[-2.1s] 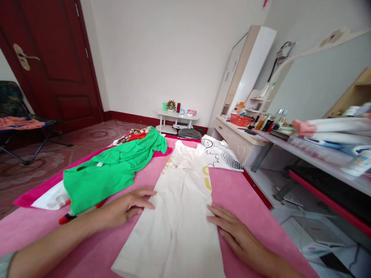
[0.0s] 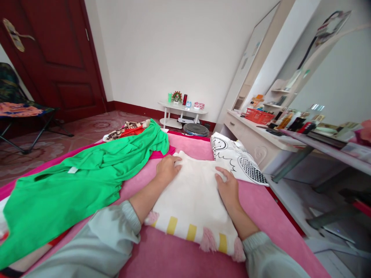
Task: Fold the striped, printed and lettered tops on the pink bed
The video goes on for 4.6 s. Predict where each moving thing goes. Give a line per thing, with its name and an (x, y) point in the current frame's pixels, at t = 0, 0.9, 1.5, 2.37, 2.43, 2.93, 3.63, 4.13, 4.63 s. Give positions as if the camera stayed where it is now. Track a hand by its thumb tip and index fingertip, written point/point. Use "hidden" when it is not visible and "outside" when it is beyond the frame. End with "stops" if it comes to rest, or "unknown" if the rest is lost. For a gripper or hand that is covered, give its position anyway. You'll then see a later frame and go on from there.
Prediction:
white top with yellow and pink letters: (194, 201) (194, 201) (194, 200) (194, 197) (194, 196) (191, 196) (199, 188) (201, 185) (192, 200)
left hand: (179, 165)/(181, 160) (180, 165)/(183, 166) (177, 161)/(183, 158) (194, 179)/(184, 163) (193, 179)/(184, 163) (182, 219)/(175, 184) (171, 180)/(171, 174) (179, 160)/(174, 159) (175, 157)/(172, 152)
right hand: (217, 174)/(215, 168) (217, 175)/(215, 165) (215, 174)/(214, 162) (207, 175)/(213, 164) (207, 175)/(213, 164) (195, 207)/(203, 180) (173, 211)/(172, 196) (173, 212)/(173, 196) (220, 183)/(221, 175)

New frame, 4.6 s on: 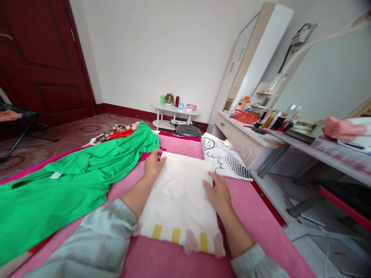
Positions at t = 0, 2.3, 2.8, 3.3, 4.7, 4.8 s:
white top with yellow and pink letters: (181, 198) (186, 189) (146, 209) (164, 228) (169, 210) (171, 208)
left hand: (165, 158)/(162, 153) (142, 224)/(141, 222) (128, 195)/(123, 196) outside outside outside

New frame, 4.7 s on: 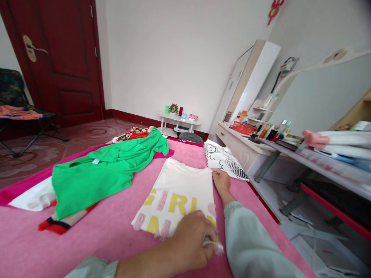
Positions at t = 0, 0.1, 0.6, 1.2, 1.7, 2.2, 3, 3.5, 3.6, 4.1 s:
white top with yellow and pink letters: (180, 197) (181, 196) (175, 197) (183, 203) (180, 202) (178, 207) stops
left hand: (212, 249)/(218, 250) (213, 250)/(217, 249) (217, 244)/(218, 239) (177, 191)/(175, 176) (181, 174)/(178, 165) (169, 160)/(174, 158) (168, 163)/(171, 161) (170, 161)/(169, 159) (170, 160)/(171, 158) (169, 155)/(170, 155)
right hand: (214, 173)/(211, 170) (214, 174)/(211, 171) (195, 179)/(193, 169) (191, 182)/(193, 173) (192, 183)/(193, 173) unknown

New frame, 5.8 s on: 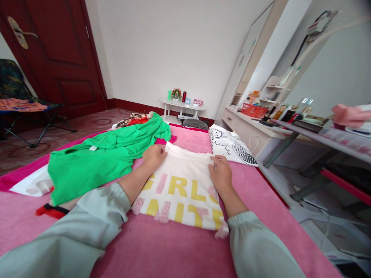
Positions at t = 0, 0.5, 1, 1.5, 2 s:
white top with yellow and pink letters: (183, 185) (186, 185) (185, 188) (183, 186) (209, 181)
left hand: (165, 152)/(164, 151) (188, 172)/(185, 157) (168, 185)/(161, 168) (156, 184)/(150, 185) (226, 204)/(224, 201)
right hand: (211, 163)/(210, 158) (195, 169)/(199, 159) (206, 183)/(211, 173) (212, 184)/(215, 186) unknown

